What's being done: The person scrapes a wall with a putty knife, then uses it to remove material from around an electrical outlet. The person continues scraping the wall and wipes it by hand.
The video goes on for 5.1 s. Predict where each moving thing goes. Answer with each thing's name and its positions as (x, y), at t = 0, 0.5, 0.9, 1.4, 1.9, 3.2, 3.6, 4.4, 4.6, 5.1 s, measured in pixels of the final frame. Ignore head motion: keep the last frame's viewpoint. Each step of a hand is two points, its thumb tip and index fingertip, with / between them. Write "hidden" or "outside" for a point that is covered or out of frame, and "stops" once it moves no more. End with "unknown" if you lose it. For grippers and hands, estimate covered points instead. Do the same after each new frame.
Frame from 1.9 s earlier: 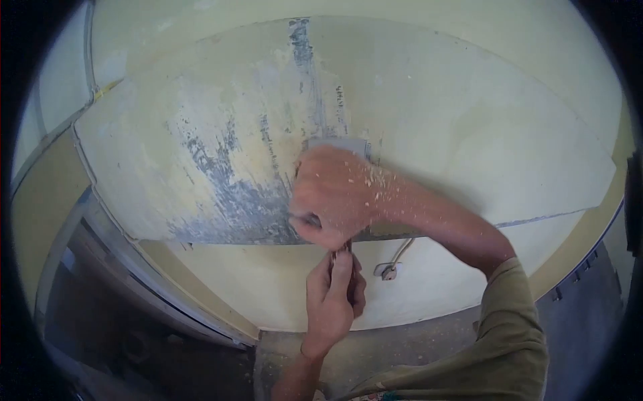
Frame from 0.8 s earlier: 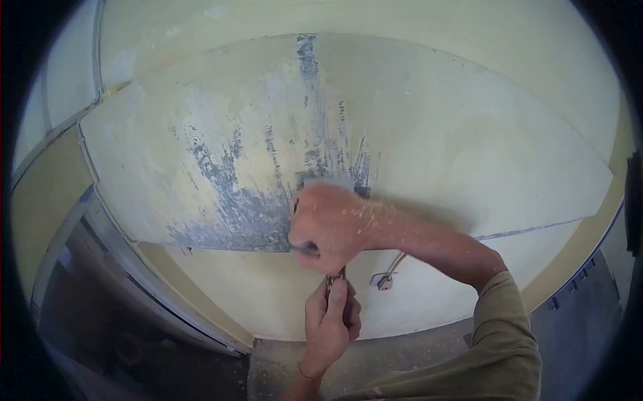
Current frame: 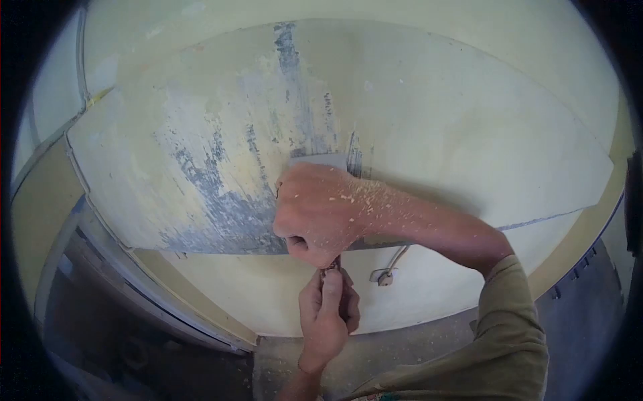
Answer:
metal putty knife with dark red handle: (327, 236) (325, 222) (327, 237) (326, 209) (323, 219) outside outside outside outside (305, 396)
left hand: (328, 271)/(347, 290) (329, 259)/(346, 278) (331, 258)/(348, 279) (330, 260)/(346, 282) (326, 253)/(343, 278) outside outside outside outside (304, 399)/outside
right hand: (308, 237)/(316, 229) (306, 221)/(315, 213) (305, 224)/(317, 216) (306, 206)/(319, 202) (303, 215)/(316, 208) outside outside outside outside outside

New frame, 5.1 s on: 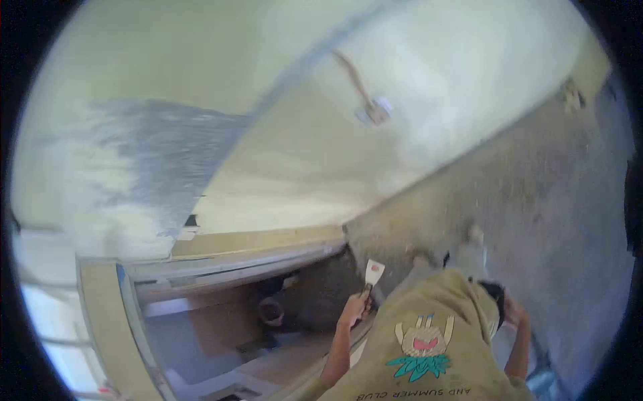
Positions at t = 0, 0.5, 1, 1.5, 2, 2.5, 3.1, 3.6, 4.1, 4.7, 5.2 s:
metal putty knife with dark red handle: (370, 285) (250, 211) (165, 205) (167, 180) (156, 166) (149, 165) (147, 175) (128, 167) (116, 166) (118, 172) (108, 173)
left hand: (369, 288)/(368, 302) (265, 252)/(297, 244) (172, 240)/(198, 226) (159, 212)/(189, 208) (147, 202)/(181, 204) (138, 202)/(170, 205) (130, 203)/(163, 203) (120, 203)/(148, 206) (113, 201)/(138, 204) (111, 210)/(137, 212) (107, 208)/(130, 210)
right hand: (508, 287)/(498, 291) (251, 205)/(225, 186) (169, 201)/(158, 201) (185, 180)/(174, 173) (183, 167)/(165, 164) (184, 162)/(162, 161) (173, 167)/(153, 166) (158, 160)/(138, 163) (153, 162)/(131, 170) (158, 159)/(129, 173) (145, 169)/(120, 177)

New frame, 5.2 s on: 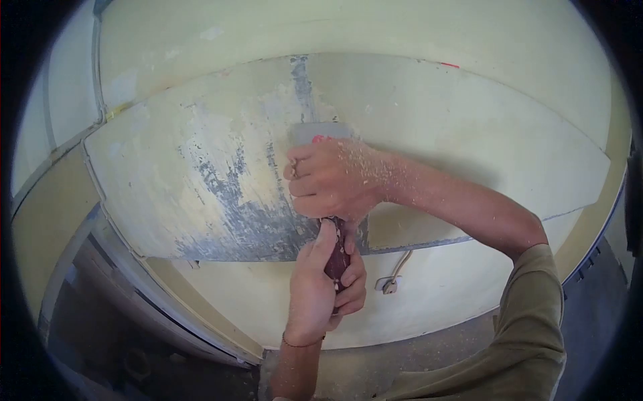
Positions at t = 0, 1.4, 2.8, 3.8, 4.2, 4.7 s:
metal putty knife with dark red handle: (331, 204) (323, 192) (316, 212) (310, 206) (306, 199) (300, 202)
left hand: (322, 226)/(350, 252) (311, 201)/(341, 235) (302, 205)/(332, 240) (291, 204)/(323, 242) (290, 199)/(320, 233) (283, 199)/(313, 240)
right hand: (343, 231)/(327, 214) (341, 213)/(318, 191) (323, 212)/(309, 196) (333, 217)/(300, 192) (326, 206)/(299, 184) (313, 203)/(294, 184)

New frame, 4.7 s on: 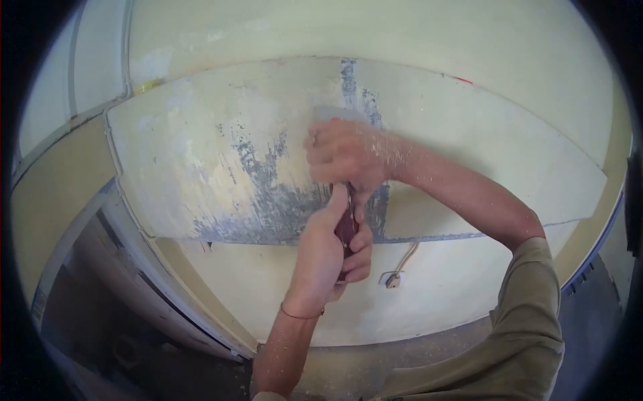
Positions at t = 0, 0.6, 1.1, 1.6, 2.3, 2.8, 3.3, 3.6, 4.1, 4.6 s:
metal putty knife with dark red handle: (344, 182) (346, 185) (342, 159) (340, 148) (339, 144) (337, 156) (335, 139) (336, 133) (338, 128) (337, 141)
left hand: (336, 176)/(357, 214) (338, 166)/(360, 204) (334, 156)/(357, 194) (331, 146)/(352, 187) (333, 131)/(353, 171) (327, 157)/(348, 201) (320, 137)/(341, 183) (323, 133)/(344, 180) (326, 126)/(349, 166) (327, 141)/(349, 182)
right hand: (347, 187)/(336, 167) (349, 187)/(335, 159) (348, 178)/(338, 147) (345, 166)/(335, 138) (331, 151)/(334, 123) (339, 172)/(331, 148) (328, 156)/(327, 130) (336, 148)/(324, 124) (330, 144)/(328, 118) (341, 156)/(328, 135)

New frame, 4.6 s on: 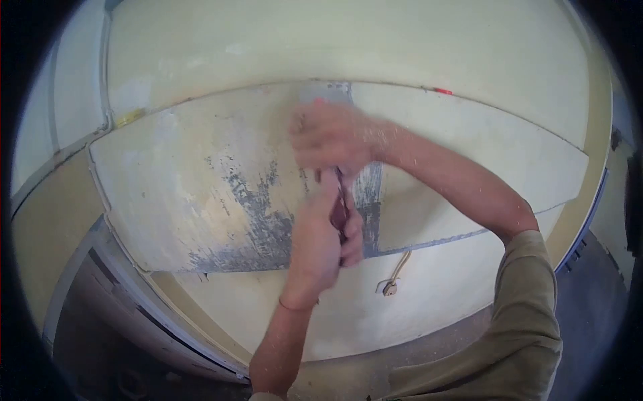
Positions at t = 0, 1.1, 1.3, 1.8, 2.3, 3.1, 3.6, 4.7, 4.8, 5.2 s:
metal putty knife with dark red handle: (332, 168) (321, 174) (330, 175) (334, 169) (361, 284) (378, 363) (365, 352) (349, 235) (348, 235) (343, 222)
left hand: (324, 171)/(347, 208) (313, 172)/(334, 214) (318, 167)/(341, 203) (323, 174)/(344, 215) (301, 372)/(307, 381) (386, 373)/(390, 368) (364, 356)/(377, 357) (357, 254)/(372, 260) (353, 250)/(369, 260) (346, 237)/(362, 253)
right hand: (335, 181)/(322, 163) (325, 182)/(312, 162) (320, 172)/(319, 155) (317, 185)/(317, 162) (385, 392)/(393, 383) (388, 390)/(389, 370) (404, 383)/(400, 367) (344, 239)/(343, 229) (345, 239)/(342, 230) (347, 228)/(337, 218)

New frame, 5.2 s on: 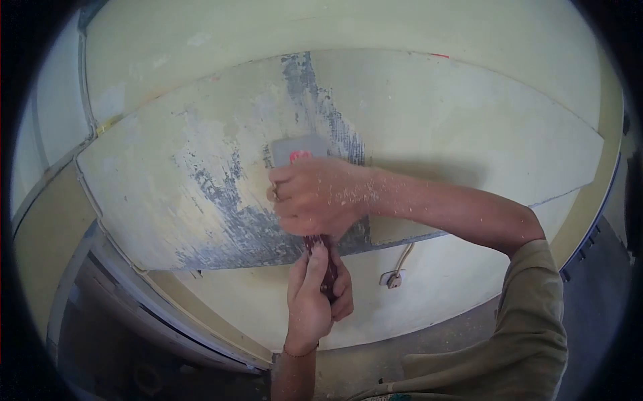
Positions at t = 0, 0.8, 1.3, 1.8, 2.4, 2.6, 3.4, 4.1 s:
metal putty knife with dark red handle: (313, 219) (298, 201) (305, 224) (309, 207) (316, 225) (318, 232) (328, 247) (335, 252)
left hand: (311, 237)/(335, 255) (295, 226)/(317, 249) (299, 239)/(321, 261) (308, 235)/(328, 255) (315, 237)/(334, 258) (318, 248)/(339, 270) (328, 262)/(345, 282) (335, 267)/(353, 285)
right hand: (324, 224)/(309, 213) (319, 219)/(297, 202) (322, 224)/(300, 210) (329, 223)/(306, 210) (329, 235)/(311, 217) (328, 236)/(311, 221) (336, 252)/(321, 240) (347, 257)/(329, 245)

